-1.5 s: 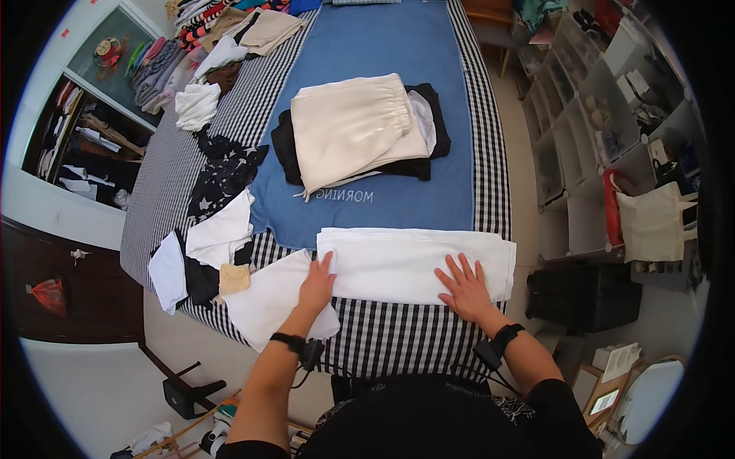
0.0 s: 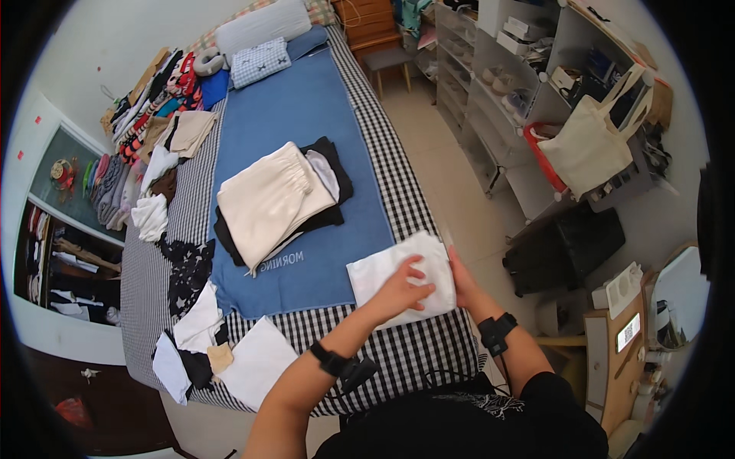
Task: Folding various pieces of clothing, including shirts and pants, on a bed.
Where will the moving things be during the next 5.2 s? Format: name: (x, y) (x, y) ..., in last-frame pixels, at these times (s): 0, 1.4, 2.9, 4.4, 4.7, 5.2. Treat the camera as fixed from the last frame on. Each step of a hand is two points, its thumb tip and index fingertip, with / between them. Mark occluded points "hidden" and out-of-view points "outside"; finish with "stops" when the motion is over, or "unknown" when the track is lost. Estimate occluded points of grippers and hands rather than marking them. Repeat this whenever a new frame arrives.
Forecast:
folded bright white garment: (402, 279) (255, 371) (255, 379) stops
off-white T-shirt: (199, 321) (199, 321) (182, 313) (341, 369) (307, 346) (267, 383)
left hand: (431, 286)/(423, 263) (246, 393)/(232, 381) (164, 311)/(175, 298) (250, 347)/(280, 330) (186, 347)/(207, 327) (129, 340)/(151, 321)
right hand: (451, 244)/(421, 253) (293, 358)/(289, 338) (305, 362)/(290, 352) (396, 307)/(374, 297) (475, 271)/(436, 269) (495, 345)/(465, 326)

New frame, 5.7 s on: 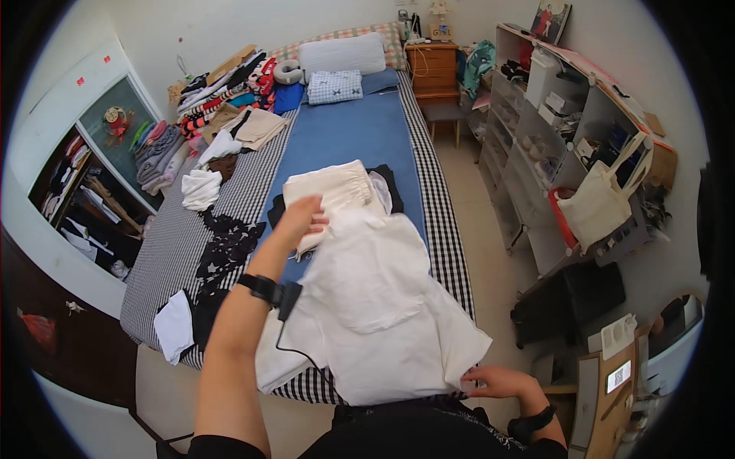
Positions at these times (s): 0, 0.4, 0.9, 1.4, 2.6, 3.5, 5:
off-white T-shirt: (379, 304) (402, 309) (402, 309) (402, 309) (386, 314) (361, 313) (382, 331)
left hand: (318, 197)/(321, 198) (342, 312)/(337, 303) (320, 337)/(318, 330) (432, 341)/(430, 322) (308, 325)/(302, 319) (339, 392)/(329, 386) (311, 391)/(309, 389)
right hand: (468, 396)/(465, 383) outside (479, 316)/(488, 316) (400, 336)/(386, 338) (413, 246)/(414, 241) (452, 310)/(455, 296) (485, 311)/(485, 301)

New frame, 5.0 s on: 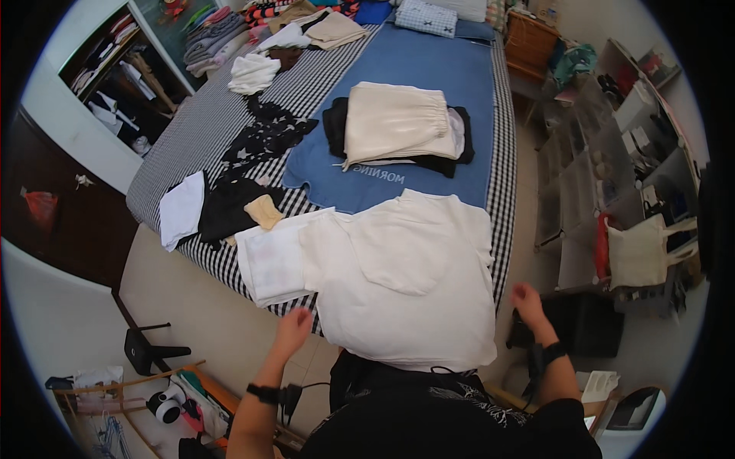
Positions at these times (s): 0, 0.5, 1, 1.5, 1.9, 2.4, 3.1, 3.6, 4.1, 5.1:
off-white T-shirt: (408, 278) (402, 277) (407, 266) (405, 271) (403, 274) (408, 266) (416, 254) (411, 263) (416, 262) (418, 266)
left hand: (310, 319)/(308, 315) (320, 249)/(308, 232) (300, 242)/(294, 241) (339, 280)/(337, 263) (332, 260)/(320, 242) (343, 216)/(339, 211) (372, 272)/(371, 248) (338, 329)/(325, 317) (355, 331)/(352, 309) (339, 337)/(336, 330)
right hand: (511, 298)/(514, 288) (482, 229)/(481, 208) (497, 227)/(503, 220) (464, 260)/(463, 238) (467, 225)/(472, 208) (477, 196)/(477, 194) (460, 277)/(459, 249) (486, 339)/(496, 325) (471, 341)/(481, 318) (492, 338)/(490, 330)

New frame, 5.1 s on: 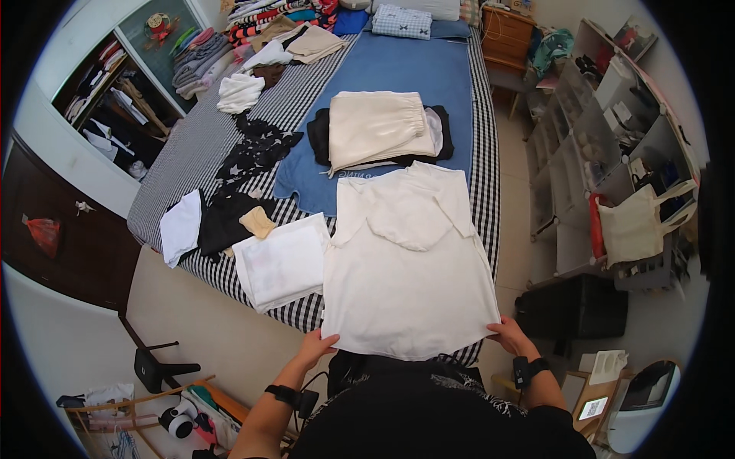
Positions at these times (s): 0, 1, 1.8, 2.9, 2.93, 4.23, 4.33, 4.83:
off-white T-shirt: (408, 262) (410, 251) (406, 255) (416, 277) (416, 276) (439, 274) (455, 275) (445, 285)
left hand: (336, 336)/(334, 330) (314, 234)/(323, 235) (367, 217)/(361, 210) (343, 291)/(348, 278) (343, 283)/(346, 269) (426, 257)/(422, 227) (467, 263)/(467, 233) (430, 263)/(417, 254)
right hand: (489, 326)/(486, 318) (515, 229)/(502, 231) (449, 222)/(455, 211) (466, 320)/(466, 312) (463, 316)/(462, 307) (456, 229)/(438, 230) (492, 236)/(467, 236) (476, 285)/(494, 272)

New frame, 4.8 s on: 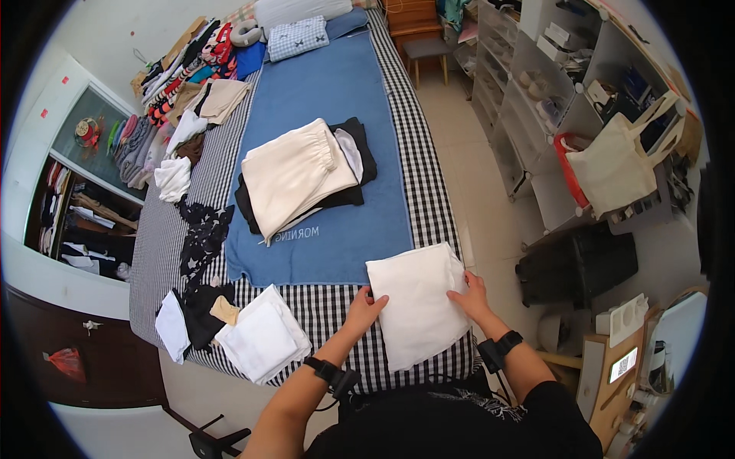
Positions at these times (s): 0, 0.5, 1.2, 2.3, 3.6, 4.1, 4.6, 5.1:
off-white T-shirt: (419, 304) (333, 294) (327, 293) (251, 343) stops
left hand: (387, 300)/(375, 291) (313, 287)/(302, 274) (309, 314)/(301, 310) (235, 340)/(232, 326) (313, 428)/(317, 425) (313, 431)/(332, 424) (325, 385)/(342, 370) (315, 407)/(323, 410)
right hand: (450, 295)/(466, 273) (462, 294)/(471, 277) (361, 249)/(362, 235) (315, 338)/(316, 332) (479, 408)/(480, 409) (458, 423)/(471, 422) (363, 422)/(356, 417) (339, 377)/(337, 375)

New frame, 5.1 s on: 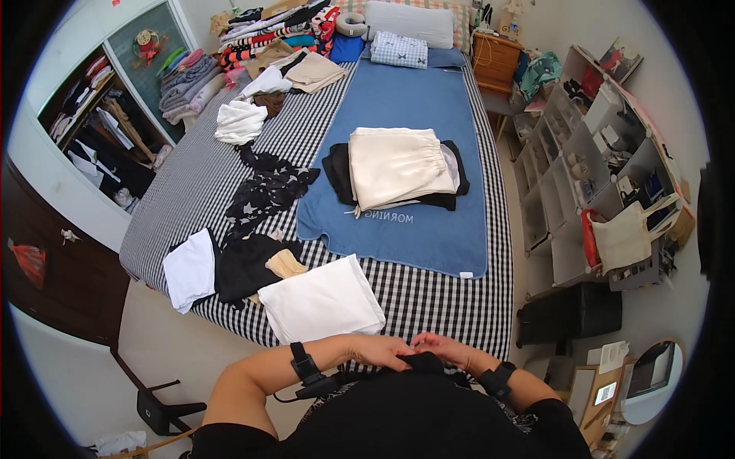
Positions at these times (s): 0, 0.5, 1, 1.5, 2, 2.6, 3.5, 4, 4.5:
left hand: (410, 372)/(411, 378) (405, 350)/(409, 348) (411, 356)/(416, 348) (403, 378)/(406, 383) (404, 386)/(412, 362) (426, 373)/(426, 356) (270, 221)/(275, 223) (310, 242)/(305, 221) (268, 259)/(270, 253)
right hand: (418, 351)/(411, 350) (419, 362)/(411, 363) (422, 388)/(413, 385) (420, 382)/(413, 378) (421, 382)/(418, 376) (433, 368)/(435, 363) (440, 281)/(440, 281) (418, 280)/(422, 262) (418, 281)/(420, 264)

